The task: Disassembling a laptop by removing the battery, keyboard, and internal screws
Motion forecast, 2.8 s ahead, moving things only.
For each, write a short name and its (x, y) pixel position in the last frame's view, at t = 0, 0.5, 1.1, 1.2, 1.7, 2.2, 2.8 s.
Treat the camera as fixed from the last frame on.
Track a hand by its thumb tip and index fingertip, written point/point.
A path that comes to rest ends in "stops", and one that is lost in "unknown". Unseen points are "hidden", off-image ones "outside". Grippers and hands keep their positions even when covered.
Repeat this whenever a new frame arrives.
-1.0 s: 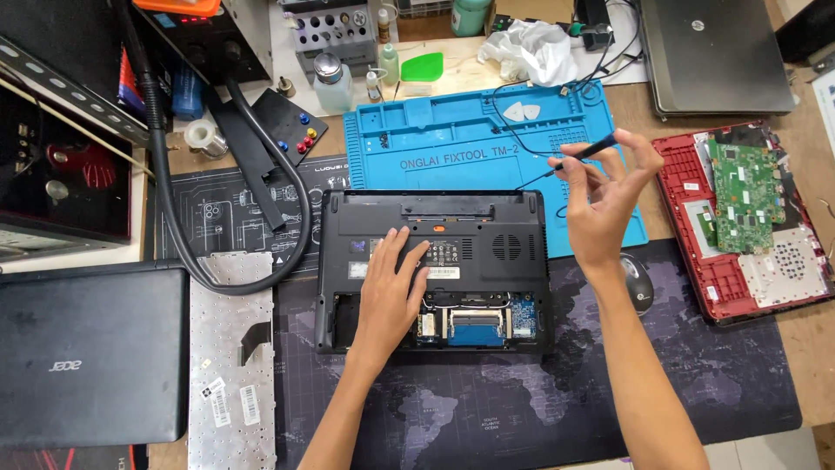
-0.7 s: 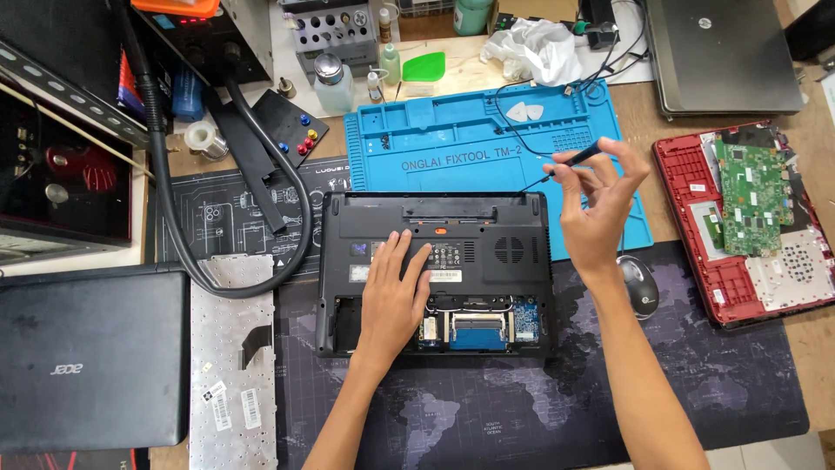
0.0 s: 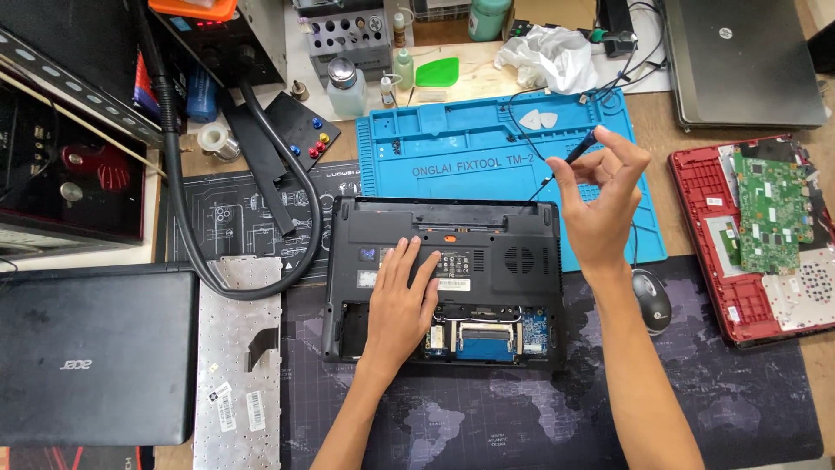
right hand: (554, 158)/(601, 135) (572, 152)/(615, 135) (561, 149)/(602, 150) (561, 148)/(602, 147) (583, 145)/(612, 142) (572, 146)/(587, 142) (557, 170)/(592, 152)

